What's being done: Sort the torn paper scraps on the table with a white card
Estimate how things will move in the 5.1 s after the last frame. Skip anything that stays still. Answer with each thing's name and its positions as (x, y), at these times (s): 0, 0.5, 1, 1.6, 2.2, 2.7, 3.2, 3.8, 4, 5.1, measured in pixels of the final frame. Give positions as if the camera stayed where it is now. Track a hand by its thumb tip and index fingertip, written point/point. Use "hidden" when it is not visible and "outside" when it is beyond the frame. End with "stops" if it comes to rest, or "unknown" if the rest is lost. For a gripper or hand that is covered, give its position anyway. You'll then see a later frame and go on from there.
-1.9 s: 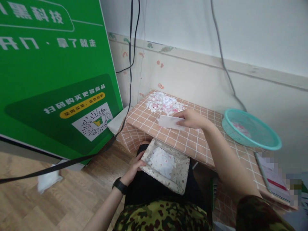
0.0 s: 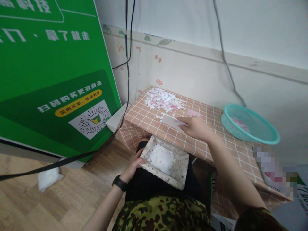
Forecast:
white card: (174, 123) (170, 119) (169, 121) (152, 130) (179, 123) (184, 121) (164, 121) (193, 120) (191, 116) (175, 114)
right hand: (183, 126)/(176, 123) (179, 123)/(173, 118) (178, 125)/(170, 120) (157, 139)/(151, 132) (186, 135)/(181, 126) (189, 130)/(185, 124) (169, 133)/(164, 126) (197, 126)/(194, 125) (197, 121)/(193, 118) (181, 118)/(178, 119)

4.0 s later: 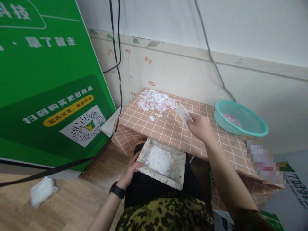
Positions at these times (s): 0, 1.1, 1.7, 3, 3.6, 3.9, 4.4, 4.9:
white card: (184, 116) (168, 114) (155, 118) (154, 120) (168, 116) (175, 112) (167, 110) (170, 112)
speckled rectangular tray: (161, 164) (157, 162) (144, 155) (145, 153) (146, 155) (147, 156) (156, 161) (160, 164)
left hand: (141, 163)/(143, 151) (136, 162)/(138, 155) (123, 153)/(125, 153) (123, 150)/(126, 147) (124, 151)/(126, 149) (127, 152)/(129, 151) (137, 156)/(139, 154) (138, 160)/(141, 151)
right hand: (190, 120)/(186, 117) (175, 118)/(171, 119) (162, 120)/(155, 118) (163, 126)/(156, 118) (176, 120)/(171, 114) (182, 114)/(177, 108) (176, 112)/(171, 107) (179, 111)/(174, 107)

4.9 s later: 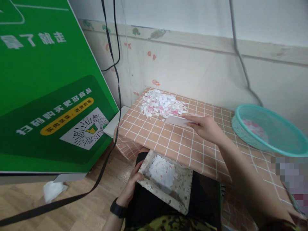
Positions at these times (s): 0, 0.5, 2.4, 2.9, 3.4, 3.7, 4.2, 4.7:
white card: (178, 122) (175, 127) (207, 120) (187, 117) (177, 119) (177, 114) (179, 116) (180, 115)
speckled rectangular tray: (165, 180) (165, 177) (172, 187) (174, 188) (174, 185) stops
left hand: (141, 175)/(144, 162) (141, 172)/(145, 157) (146, 186)/(148, 168) (148, 184)/(154, 163) (147, 183)/(152, 163) stops
right hand: (190, 122)/(183, 115) (190, 134)/(180, 126) (220, 122)/(212, 118) (191, 121)/(190, 115) (183, 121)/(182, 124) (182, 117)/(182, 121) (184, 119)/(182, 120) (187, 118)/(185, 118)

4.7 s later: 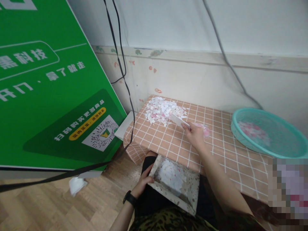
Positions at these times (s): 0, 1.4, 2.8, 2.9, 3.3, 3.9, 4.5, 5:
white card: (179, 121) hidden hidden (181, 128) (178, 127) (170, 133) (178, 138) (179, 127)

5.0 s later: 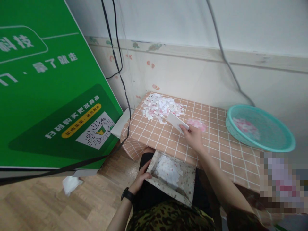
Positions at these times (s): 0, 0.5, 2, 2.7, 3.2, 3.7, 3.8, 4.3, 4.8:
white card: (177, 123) (177, 123) (178, 125) (173, 125) (172, 125) (171, 124) (171, 125) (171, 127) (168, 129)
right hand: (182, 126)/(182, 131) (183, 126)/(184, 132) (181, 131)/(180, 130) (177, 129)/(177, 132) (176, 124)/(176, 128) (175, 124)/(175, 126) (175, 124)/(175, 126) (175, 125)/(175, 128) (173, 127)/(173, 130)

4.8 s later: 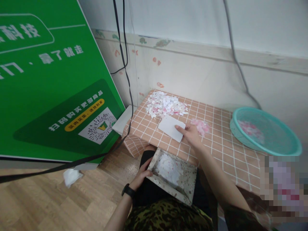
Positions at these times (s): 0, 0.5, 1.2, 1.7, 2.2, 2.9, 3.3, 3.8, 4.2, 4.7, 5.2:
white card: (171, 128) (158, 134) (183, 140) (179, 136) (178, 138) (188, 131) (188, 129) (218, 123) (209, 121) (170, 122) (165, 139)
speckled rectangular tray: (172, 175) (171, 175) (171, 175) (172, 175) (171, 175) (171, 175) (171, 175) (170, 174) (165, 171) (153, 162) (154, 160)
small bunch of white paper scraps: hidden (163, 125) (163, 125) (163, 125) (163, 125) (163, 125) (163, 125) (163, 125) (163, 125) (163, 125) (156, 143)
left hand: (150, 174)/(154, 158) (150, 173)/(154, 157) (150, 173)/(155, 158) (150, 173)/(155, 158) (150, 173)/(155, 158) (150, 173)/(154, 158) (150, 173)/(153, 158) (150, 173)/(153, 158) (146, 171)/(148, 158) (134, 166)/(137, 161) (135, 164)/(138, 159)
right hand: (177, 126)/(176, 129) (162, 142)/(157, 135) (187, 150)/(185, 143) (182, 142)/(180, 141) (182, 140)/(181, 149) (191, 135)/(189, 140) (192, 132)/(190, 137) (221, 128)/(219, 132) (211, 127)/(209, 127) (176, 126)/(173, 125) (171, 142)/(167, 141)

